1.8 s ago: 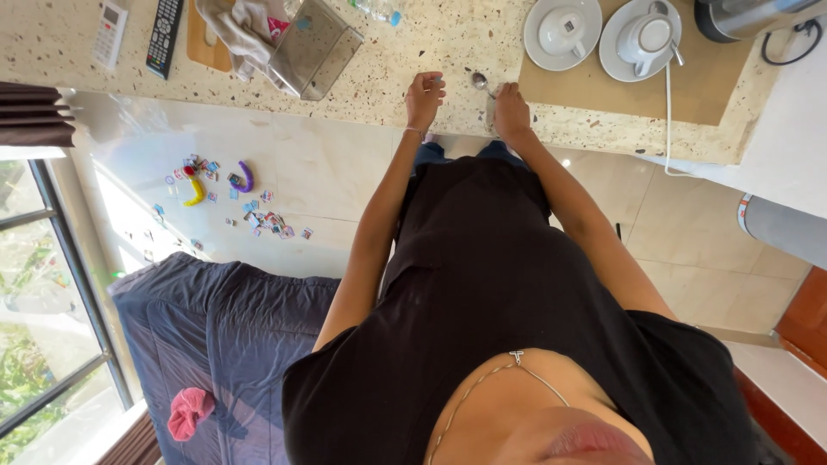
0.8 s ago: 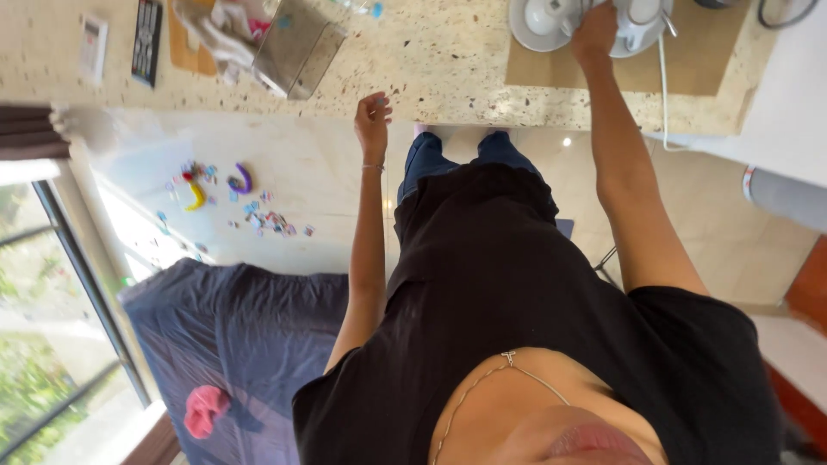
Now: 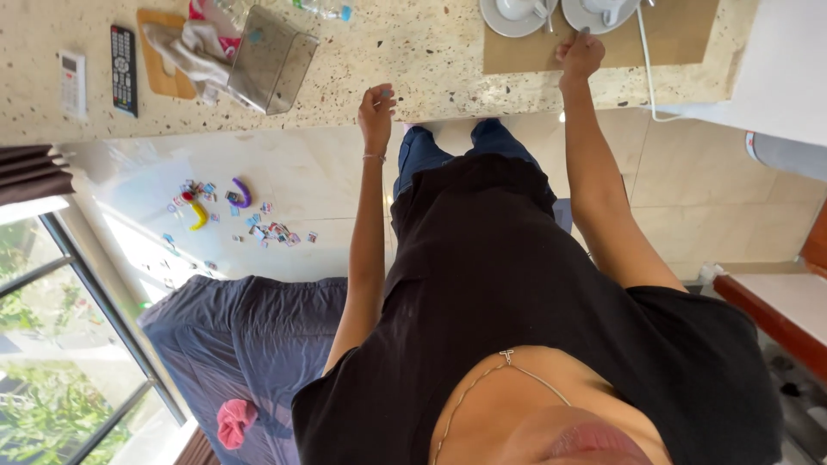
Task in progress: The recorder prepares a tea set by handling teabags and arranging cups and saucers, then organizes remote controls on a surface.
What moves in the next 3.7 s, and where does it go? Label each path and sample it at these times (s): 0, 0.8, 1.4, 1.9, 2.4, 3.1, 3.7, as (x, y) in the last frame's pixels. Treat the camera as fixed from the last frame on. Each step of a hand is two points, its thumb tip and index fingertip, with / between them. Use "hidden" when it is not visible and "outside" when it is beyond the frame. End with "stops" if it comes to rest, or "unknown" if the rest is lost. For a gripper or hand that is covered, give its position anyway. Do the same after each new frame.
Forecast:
white cup and saucer: (516, 8) outside outside outside (473, 59) stops
white cup and saucer: (600, 6) outside outside outside (555, 58) stops
small plastic water bottle: (322, 8) (322, 8) (322, 8) (322, 8) (322, 8) (323, 22) (401, 86)
left hand: (386, 94)/(389, 87) (488, 37)/(476, 8) (497, 45)/(484, 16) (496, 51)/(483, 20) (347, 46)/(337, 17) (365, 37)/(365, 23) (417, 88)/(414, 70)
right hand: (584, 29)/(575, 38) (613, 32)/(610, 33) (611, 26)/(607, 26) (604, 30)/(598, 30) (566, 72)/(575, 62) (523, 98)/(532, 88) (437, 102)/(443, 72)

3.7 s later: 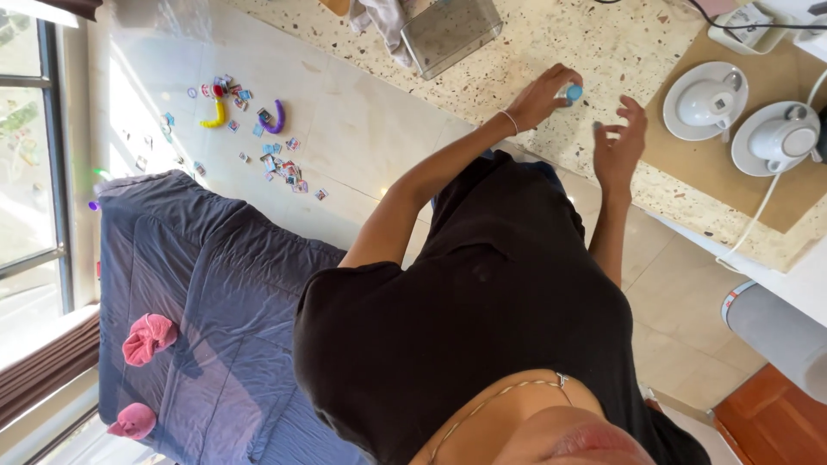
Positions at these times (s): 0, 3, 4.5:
small plastic water bottle: (562, 94) (804, 186) (804, 186)
left hand: (569, 103)/(578, 86) outside outside
right hand: (602, 123)/(627, 99) (586, 98)/(592, 85) (623, 103)/(629, 89)

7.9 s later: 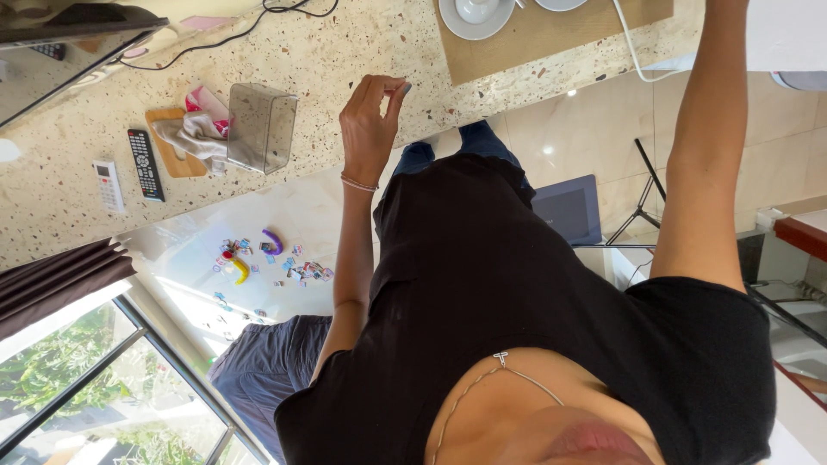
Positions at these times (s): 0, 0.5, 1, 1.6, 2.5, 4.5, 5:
clear plastic tissue box: (261, 128) (261, 128) (261, 128) (272, 119) (313, 105) (285, 153) (285, 153)
left hand: (406, 85)/(397, 86) (413, 87)/(404, 89) (402, 93)/(400, 91) (298, 129)/(258, 122) (325, 119)/(329, 113) unknown

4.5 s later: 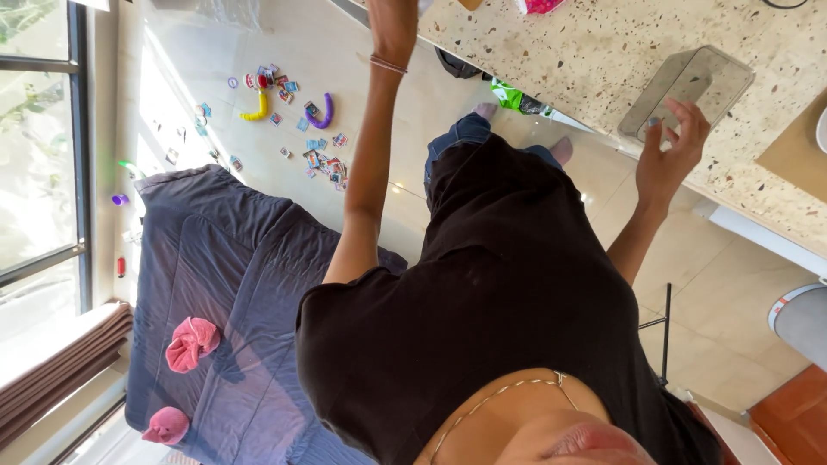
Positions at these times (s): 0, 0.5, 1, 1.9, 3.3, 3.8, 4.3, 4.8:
pink tissue pack: (540, 5) (540, 5) (531, 16) (664, 57) (695, 102) (718, 84) (701, 85) (716, 78)
right hand: (657, 123)/(666, 102) (654, 123)/(665, 100) (632, 82)/(641, 60) (598, 87)/(650, 55) (670, 98)/(682, 74) (649, 99)/(678, 85) (633, 98)/(633, 98) (643, 105)/(641, 98)

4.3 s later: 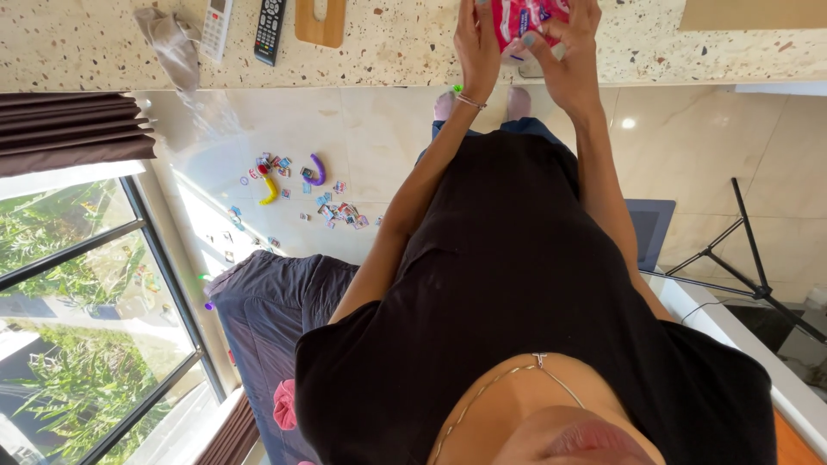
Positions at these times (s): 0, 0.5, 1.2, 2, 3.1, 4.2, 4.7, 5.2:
pink tissue pack: (530, 21) (531, 11) (546, 7) (568, 5) (549, 17) stops
left hand: (486, 1)/outside (513, 18)/outside (513, 26)/outside (543, 6)/outside (517, 27)/outside (516, 2)/(511, 4) unknown
right hand: (522, 43)/(523, 42) (540, 42)/(533, 37) (536, 32)/outside (585, 4)/(596, 4) (541, 32)/(554, 7) (560, 9)/outside (537, 32)/(534, 32) (542, 35)/(539, 41)

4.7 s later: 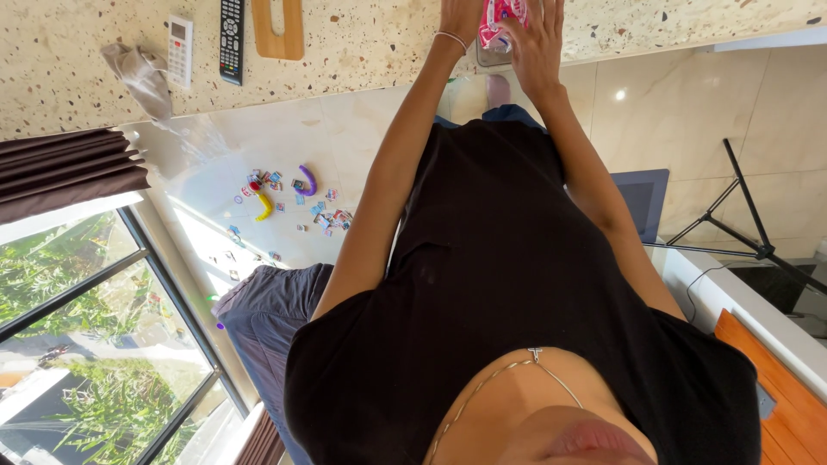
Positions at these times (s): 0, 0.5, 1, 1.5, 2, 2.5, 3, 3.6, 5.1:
clear plastic tissue box: (496, 45) (496, 45) (510, 32) (521, 16) (519, 10) (495, 3) (478, 20) stops
pink tissue pack: (500, 21) (501, 17) (514, 7) outside (513, 3) (495, 9) (473, 18) stops
slotted wooden lid: (278, 22) (278, 22) (278, 22) (278, 22) (278, 22) (278, 22) (260, 17) (303, 24) (462, 61)
right hand: (504, 27)/(501, 27) (510, 28)/(507, 35) (537, 19)/(531, 12) (537, 26)/outside (538, 34)/(547, 5) (534, 32)/(543, 0) (538, 46)/(567, 15) (540, 48)/(568, 19) (479, 72)/(473, 42)

